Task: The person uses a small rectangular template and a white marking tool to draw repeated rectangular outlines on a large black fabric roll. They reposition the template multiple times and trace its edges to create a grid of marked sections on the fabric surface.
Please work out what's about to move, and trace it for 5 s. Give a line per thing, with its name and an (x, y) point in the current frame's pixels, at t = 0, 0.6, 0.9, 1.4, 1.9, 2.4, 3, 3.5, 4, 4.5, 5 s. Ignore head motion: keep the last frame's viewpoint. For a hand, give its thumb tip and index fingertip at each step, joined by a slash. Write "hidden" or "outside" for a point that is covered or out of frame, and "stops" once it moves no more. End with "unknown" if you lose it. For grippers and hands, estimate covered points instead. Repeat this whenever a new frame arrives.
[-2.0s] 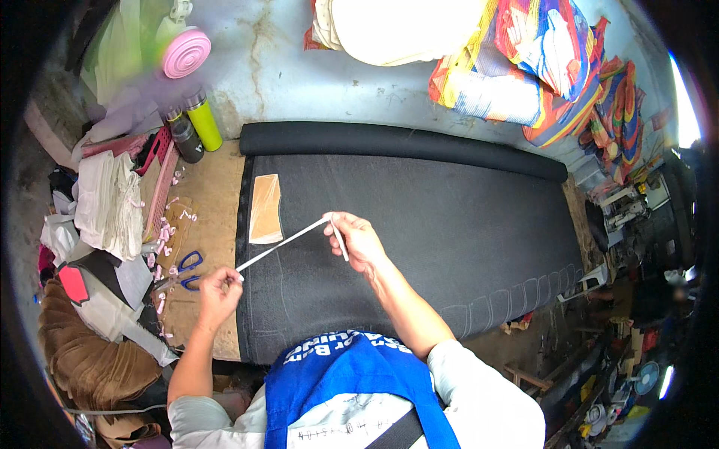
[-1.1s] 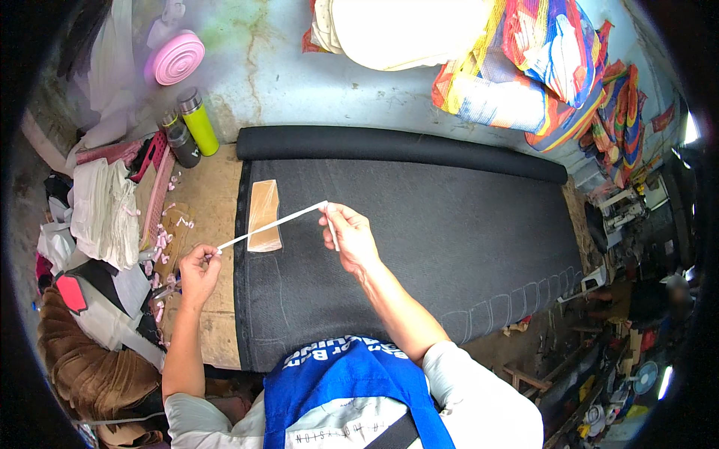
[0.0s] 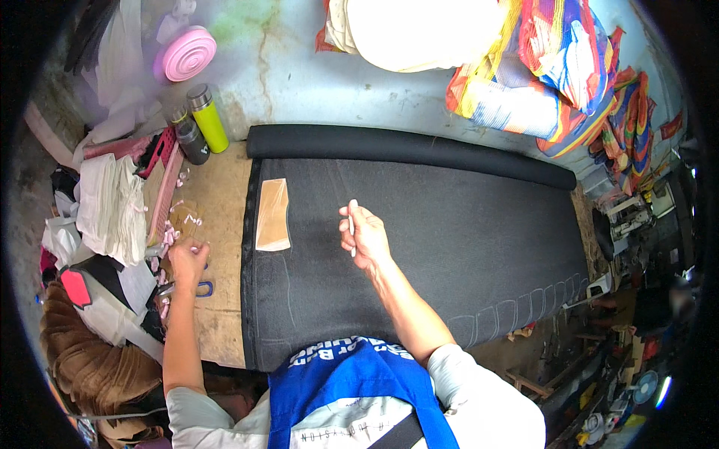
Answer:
tan cardboard template: (273, 214) (273, 214) (273, 214) (273, 214) (273, 214) (273, 214) (326, 252) (324, 291) (304, 267) (276, 213) (277, 212)
white peel-off marking pencil: (352, 230) (339, 234) (339, 237) (319, 237) (316, 246) (370, 217) (363, 246) (348, 266) (373, 275) (399, 283) (360, 324)
left hand: (203, 247)/(199, 246) (185, 239)/(178, 232) (188, 244)/(173, 230) (312, 232)/(312, 222) (310, 245)/(313, 245) (267, 231)/(252, 225) (291, 261)/(290, 256) (279, 295)/(277, 285) (291, 284)/(284, 269) (269, 227)/(261, 216) (330, 271)/(373, 275)
right hand: (352, 203)/(339, 213) (341, 225)/(333, 214) (333, 234)/(335, 218) (321, 246)/(321, 235) (318, 247)/(317, 242) (371, 215)/(361, 206) (356, 245)/(342, 243) (329, 284)/(333, 262) (327, 261)/(316, 262) (396, 275)/(387, 277) (340, 330)/(342, 318)

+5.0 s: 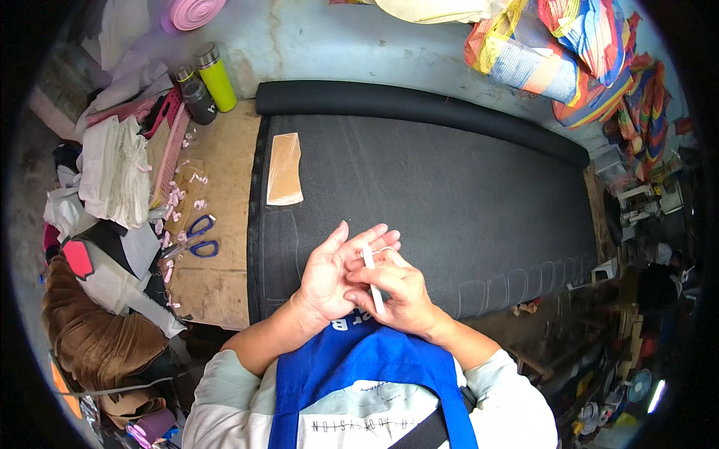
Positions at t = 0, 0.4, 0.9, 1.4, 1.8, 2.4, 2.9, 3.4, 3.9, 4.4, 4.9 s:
tan cardboard template: (284, 169) (284, 169) (284, 169) (284, 169) (284, 169) (288, 160) (334, 243) stops
white peel-off marking pencil: (373, 278) (351, 254) (332, 233) (320, 218) (287, 206) (372, 207) (358, 203) (349, 248) (350, 221) (365, 237) (360, 234)
left hand: (342, 222)/(386, 228) (316, 215)/(321, 207) (281, 201)/(279, 171) (284, 204)/(283, 176) (281, 206)/(283, 177) (289, 172)/(282, 163) (329, 224)/(334, 206) (338, 238)/(340, 222) (344, 219)/(349, 206) (346, 225)/(350, 214) (345, 226)/(350, 220)
right hand: (351, 285)/(354, 270) (494, 346)/(496, 341) (492, 387)/(494, 387) (314, 223)/(314, 219) (281, 210)/(280, 207) (363, 201)/(360, 201) (369, 212)/(362, 202) (352, 240)/(358, 211) (357, 232)/(362, 228) (363, 240)/(370, 230) (361, 238)/(360, 219)

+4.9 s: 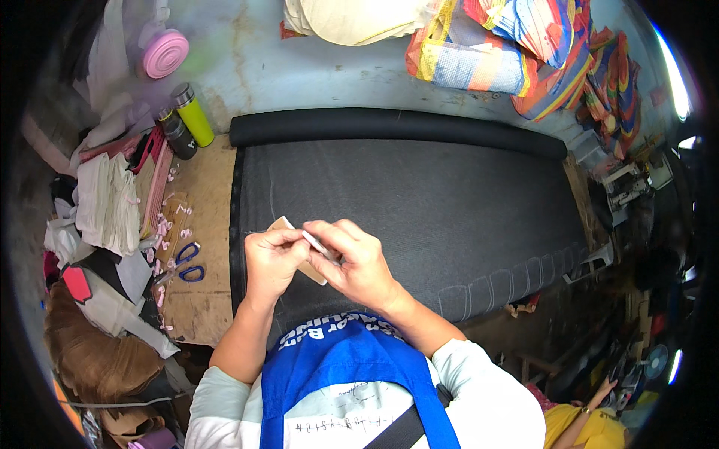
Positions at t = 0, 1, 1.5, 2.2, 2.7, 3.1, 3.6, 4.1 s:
tan cardboard template: (308, 266) (308, 266) (308, 266) (308, 266) (308, 266) (295, 254) (299, 275) (300, 272)
white peel-off marking pencil: (318, 246) (323, 251) (320, 247) (363, 210) (371, 221) (337, 242) (326, 285) (339, 277)
white pencil-wrapper paper strip: hidden (315, 241) (310, 237) (294, 224) (168, 216) hidden hidden hidden
left hand: (305, 240)/(309, 234) (310, 235)/(316, 234) (309, 242)/(309, 240) (225, 244)/(227, 243) (164, 224)/(158, 227) (312, 274)/(291, 246) (293, 299)/(285, 257) (290, 299)/(283, 256)
right hand: (318, 248)/(314, 231) (315, 241)/(317, 231) (311, 238)/(312, 236) (361, 195)/(360, 195) (372, 224)/(374, 215) (335, 245)/(333, 240) (329, 297)/(323, 288) (333, 282)/(332, 277)

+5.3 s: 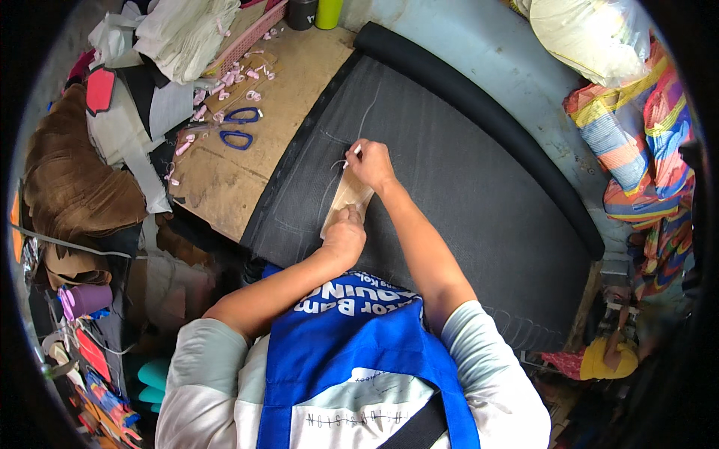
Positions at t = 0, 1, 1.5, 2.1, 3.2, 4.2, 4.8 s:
tan cardboard template: (352, 195) (352, 195) (352, 195) (383, 139) (394, 116) stops
white peel-off marking pencil: (352, 156) (355, 247) (332, 240) (390, 145) (362, 141) (416, 111) (370, 157)
left hand: (351, 233)/(351, 212) (339, 224)/(355, 206) (336, 224)/(353, 209) (333, 195)/(336, 187) (383, 187)/(374, 161) (378, 154)/(385, 119) (376, 149)/(385, 112)
right hand: (349, 155)/(352, 154) (355, 247)/(358, 247) (340, 259)/(339, 253) (378, 170)/(382, 145) (359, 143)/(359, 143) (416, 107)/(415, 107) (365, 155)/(365, 150)

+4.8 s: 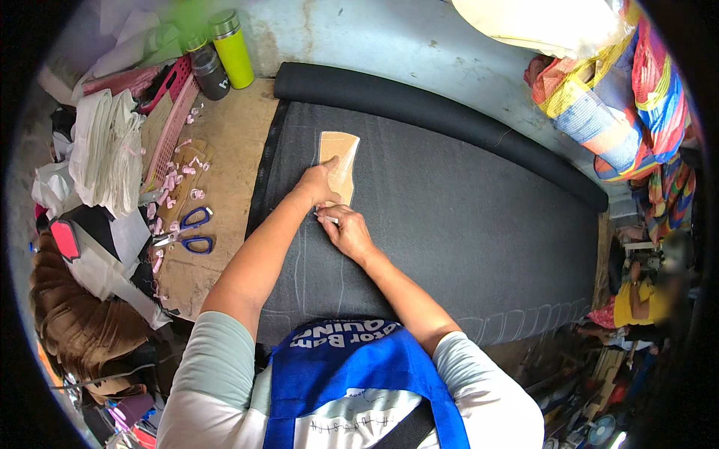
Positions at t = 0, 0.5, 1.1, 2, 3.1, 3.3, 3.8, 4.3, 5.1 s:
tan cardboard template: (339, 169) (345, 167) (367, 275) (368, 272) (368, 272) (368, 272) (368, 272) (376, 192) (373, 182)
white peel-off marking pencil: (329, 218) (426, 228) (394, 262) (357, 298) (381, 298) (374, 313) (383, 307) (389, 197) (389, 189)
left hand: (336, 199)/(334, 154) (340, 186)/(328, 178) (343, 303)/(347, 262) (343, 313)/(351, 260) (342, 307)/(355, 261) (341, 308)/(355, 262) (339, 309)/(353, 263) (367, 300)/(364, 273) (391, 246)/(370, 217)
right hand: (323, 218)/(321, 212) (419, 221)/(411, 216) (373, 277)/(381, 255) (349, 303)/(348, 298) (377, 293)/(383, 293) (368, 318)/(368, 313) (382, 310)/(383, 307) (383, 220)/(379, 196) (382, 203)/(380, 184)

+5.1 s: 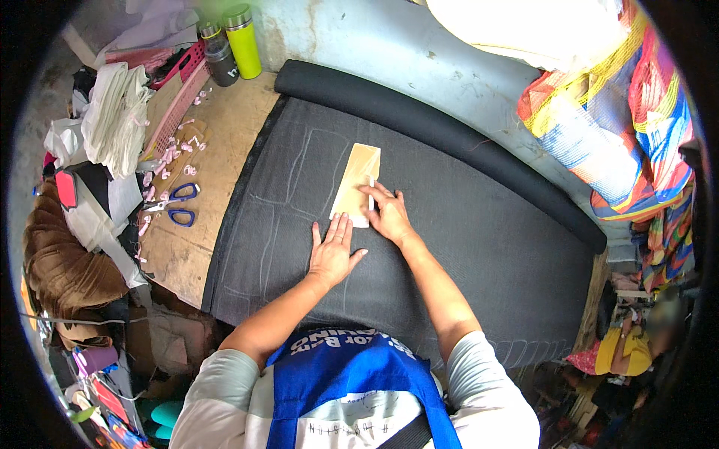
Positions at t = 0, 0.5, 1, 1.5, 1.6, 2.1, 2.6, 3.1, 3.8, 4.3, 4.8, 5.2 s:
white peel-off marking pencil: (371, 194) (335, 205) (367, 134) (379, 193) (370, 226) (385, 223) (391, 251) (357, 278) (301, 291) (318, 301) (333, 324) (303, 290)
left hand: (364, 251)/(348, 219) (362, 250)/(347, 223) (353, 218)/(359, 177) (350, 212)/(362, 177) (349, 213)/(361, 180) (347, 209)/(357, 179) (395, 259)/(398, 244) (356, 282)/(359, 268) (290, 295)/(293, 292) (303, 302)/(312, 289) (323, 310)/(331, 297) (181, 199)/(164, 208)
right hand: (362, 207)/(363, 189) (333, 206)/(335, 204) (362, 134)/(365, 137) (376, 191)/(377, 187) (368, 222)/(368, 219) (379, 223)/(378, 221) (396, 260)/(392, 254) (365, 289)/(363, 273) (299, 302)/(289, 290) (323, 308)/(318, 273) (340, 316)/(332, 279) (296, 295)/(300, 283)

